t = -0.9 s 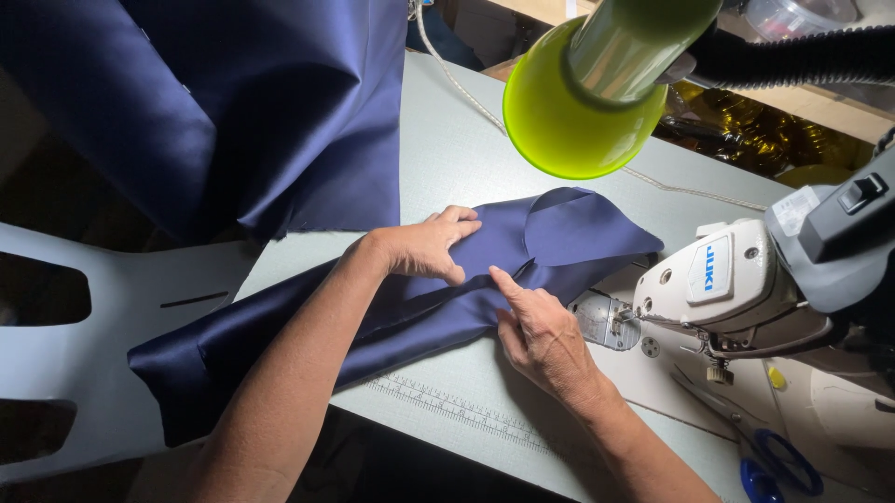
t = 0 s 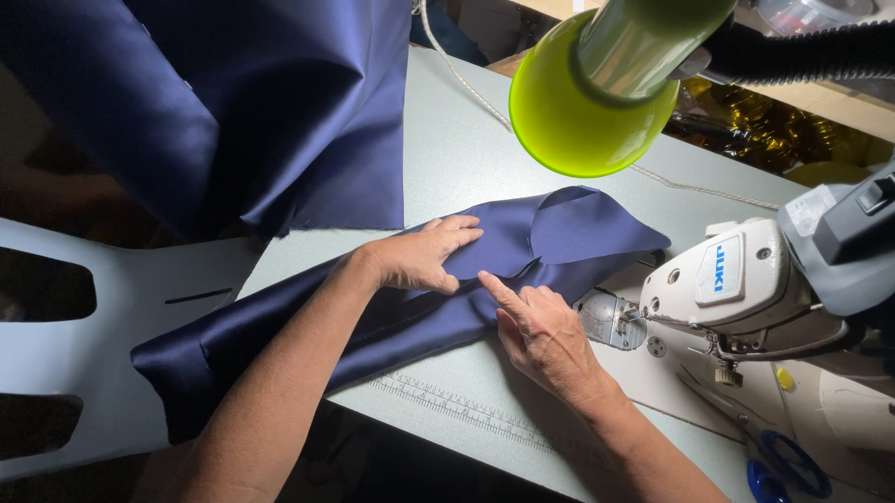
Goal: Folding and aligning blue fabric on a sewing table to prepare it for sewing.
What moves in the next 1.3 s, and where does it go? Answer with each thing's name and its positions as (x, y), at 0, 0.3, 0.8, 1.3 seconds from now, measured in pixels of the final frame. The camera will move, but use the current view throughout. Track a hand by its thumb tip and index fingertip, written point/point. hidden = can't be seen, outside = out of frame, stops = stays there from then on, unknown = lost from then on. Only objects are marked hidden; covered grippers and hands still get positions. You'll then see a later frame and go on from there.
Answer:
left hand: (450, 288)/(479, 233) (473, 283)/(484, 231) (487, 289)/(477, 290) (492, 289)/(485, 294)
right hand: (505, 314)/(482, 272) (498, 315)/(473, 280) (515, 281)/(522, 279) (497, 285)/(535, 251)

